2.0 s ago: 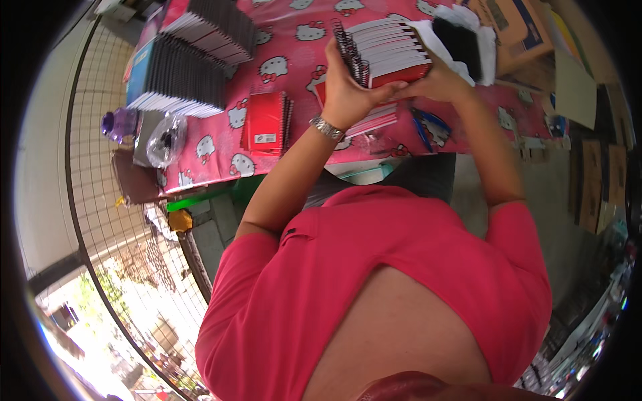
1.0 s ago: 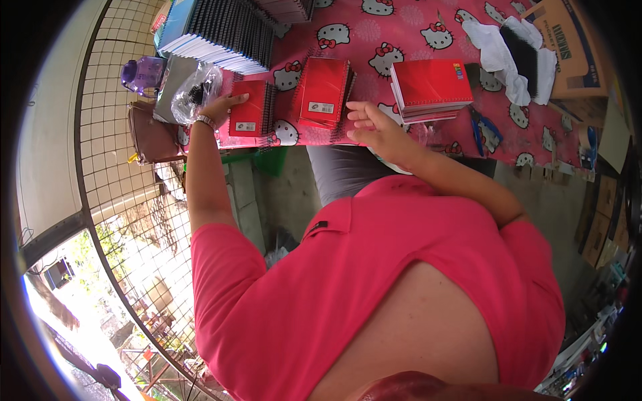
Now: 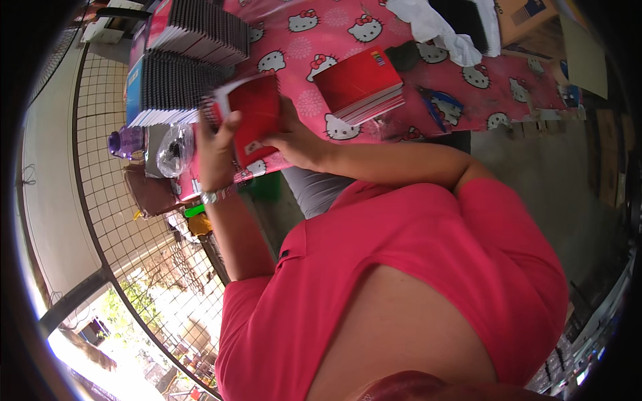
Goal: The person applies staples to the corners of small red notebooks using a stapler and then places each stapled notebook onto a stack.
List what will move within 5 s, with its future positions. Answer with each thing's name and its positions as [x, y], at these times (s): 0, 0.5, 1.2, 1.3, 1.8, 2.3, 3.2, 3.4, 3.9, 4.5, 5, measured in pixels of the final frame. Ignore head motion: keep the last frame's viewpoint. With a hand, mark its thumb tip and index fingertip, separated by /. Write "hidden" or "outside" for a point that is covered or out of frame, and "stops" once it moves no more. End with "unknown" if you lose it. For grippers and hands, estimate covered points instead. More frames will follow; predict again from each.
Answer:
stack of red spiral notebooks: [249, 115] [368, 31] [371, 39] [375, 39] [375, 32] [379, 19] [219, 113] [203, 149] [199, 156] stops
left hand: [234, 113]/[218, 96] [382, 69]/[298, 17] [381, 48]/[318, 26] [386, 50]/[322, 25] [384, 53]/[318, 22] [394, 50]/[315, 10] [215, 79]/[229, 62] [193, 120]/[210, 122] [196, 133]/[207, 139] [181, 132]/[201, 133] [171, 148]/[203, 140]
right hand: [257, 137]/[266, 97] [376, 85]/outside [401, 117]/[413, 90] [406, 118]/[406, 102] [387, 66]/[406, 15] [390, 67]/outside [271, 103]/[264, 54] [216, 141]/[228, 134] [205, 158]/[228, 148] [211, 142]/[247, 139] [203, 138]/[240, 134]

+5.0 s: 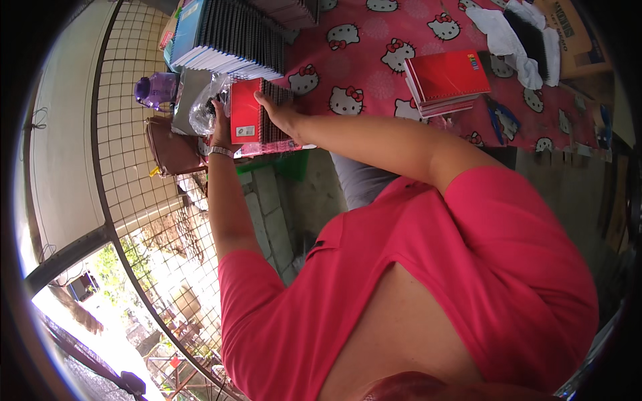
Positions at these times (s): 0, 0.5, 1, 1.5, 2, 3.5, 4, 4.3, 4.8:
left hand: [212, 100]/[248, 98] [225, 97]/[245, 95] [211, 95]/[208, 91] [449, 95]/[457, 81] [453, 94]/[460, 81] [437, 65]/[438, 52] [446, 68]/[445, 57] stops
right hand: [256, 94]/[291, 100] [241, 110]/[292, 89] [521, 42]/[530, 40] [513, 40]/[520, 42] [509, 53]/[520, 54] [524, 26]/[515, 23] [480, 74]/[473, 62] [480, 74]/[474, 61] [481, 79]/[476, 66]

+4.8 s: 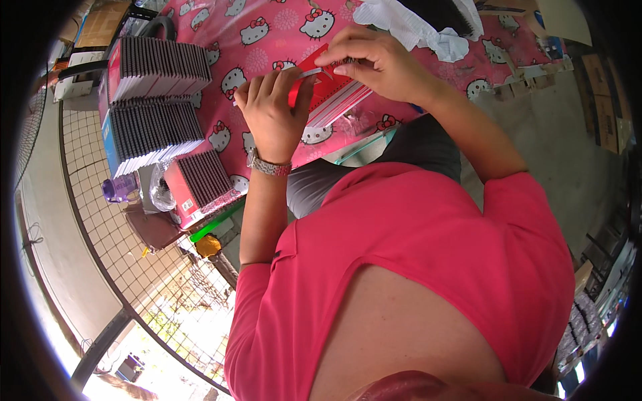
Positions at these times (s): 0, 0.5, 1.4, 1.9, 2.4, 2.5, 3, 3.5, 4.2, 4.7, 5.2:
dark green rubber pad: hidden hidden [332, 49] [323, 27] hidden hidden hidden [356, 46] [324, 46] [298, 66] [291, 58]
black spiral coil: [351, 62] [343, 68] [357, 80] [363, 78] [322, 68] [322, 66] [315, 74] [371, 63] [365, 65] [333, 74] [332, 74]
left hand: [308, 78]/[298, 71] [322, 83]/[317, 65] [326, 85]/[302, 72] [318, 85]/[296, 73] [308, 81]/[292, 70] [311, 79]/[295, 68] [304, 84]/[291, 72] [306, 81]/[290, 67] [301, 87]/[279, 77] [291, 88]/[272, 77] [295, 84]/[275, 72]
right hand: [338, 71]/[321, 65] [336, 74]/[319, 51] [343, 61]/[324, 54] [321, 32]/[313, 27] [319, 71]/[327, 58] [322, 69]/[324, 53] [316, 80]/[317, 65] [359, 52]/[356, 39] [337, 56]/[305, 47] [315, 56]/[281, 55] [310, 56]/[280, 62]

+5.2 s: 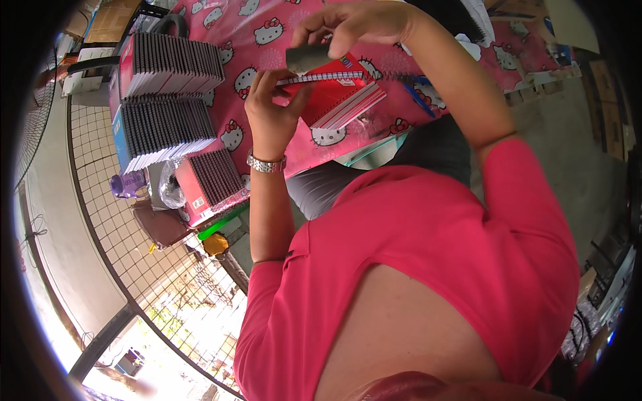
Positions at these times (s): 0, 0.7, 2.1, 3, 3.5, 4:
small red notebook: [319, 87] [323, 66] [318, 56] [256, 124] stops
small red notebook: [346, 70] [346, 70] [346, 70] [346, 70] [316, 85] [325, 86]
dark green rubber pad: [310, 57] [374, 41] stops
blue-handled cutting pliers: [416, 91] [416, 91] [314, 90] [423, 90] stops
black spiral coil: [349, 75] [325, 40] [314, 39] hidden hidden hidden
left hand: [311, 83]/[292, 71] [286, 76]/[281, 69] [287, 79]/[284, 73] [340, 95]/[331, 78] [325, 92]/[332, 76] [328, 84]/[325, 74]
right hand: [330, 57]/[299, 61] [377, 60]/[376, 42] [319, 109]/[311, 85] [423, 8]/[431, 6] outside [367, 76]/[350, 65]

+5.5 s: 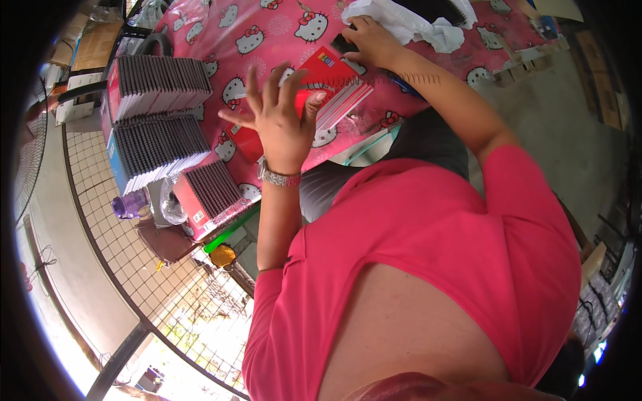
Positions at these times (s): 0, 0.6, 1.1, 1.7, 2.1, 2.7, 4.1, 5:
small red notebook: [304, 101] [302, 97] [301, 99] [303, 90] [292, 98] [301, 100] [302, 98] [309, 75]
dark green rubber pad: [346, 44] [320, 63] [315, 65] [351, 55] [351, 55] [327, 30] [302, 73] [354, 38]
black spiral coil: [379, 79] [354, 86] [351, 87] [362, 59] [365, 66] [370, 78] [330, 83] [301, 59]
left hand: [313, 88]/[299, 78] [318, 92]/[293, 82] [318, 95]/[291, 83] [297, 89]/[279, 81] [301, 94]/[285, 84] [302, 98]/[280, 90] [292, 99]/[275, 88] [267, 92]/[257, 86]
right hand: [346, 49]/[345, 33] [323, 48]/[314, 61] [315, 38]/[297, 56] [314, 53]/[311, 38] [315, 95]/[319, 81] [332, 47]/[315, 34] [298, 87]/[290, 80] [337, 55]/[339, 29]

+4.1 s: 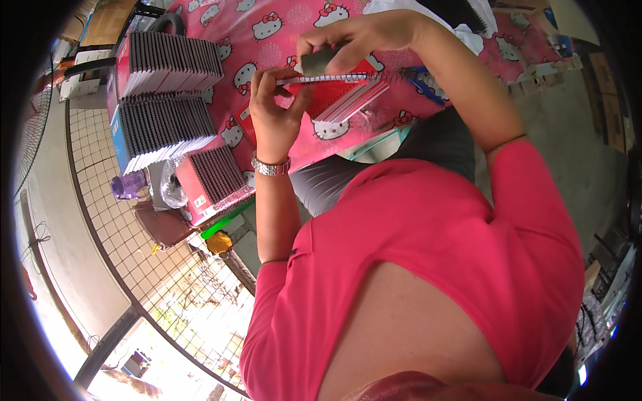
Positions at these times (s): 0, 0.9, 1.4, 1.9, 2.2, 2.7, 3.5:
small red notebook: [321, 88] [330, 66] [316, 62] [312, 51] [314, 50] [313, 52] hidden
dark green rubber pad: [326, 62] [374, 34] stops
blue-handled cutting pliers: [423, 83] [423, 83] [401, 75] [315, 93] [310, 94] [314, 96] [430, 83]
black spiral coil: [351, 76] [323, 49] [310, 44] [303, 43] [305, 46] [307, 48] hidden
left hand: [310, 88]/[295, 75] [285, 79]/[276, 72] [284, 77]/[278, 75] [290, 75]/[281, 79] [290, 74]/[281, 76] [288, 87]/[282, 79] [289, 85]/[281, 69]
right hand: [322, 76]/[312, 68] [356, 50]/[360, 24] [397, 89]/[395, 57] [328, 112]/[312, 74] [325, 112]/[308, 75] [323, 114]/[313, 97] outside

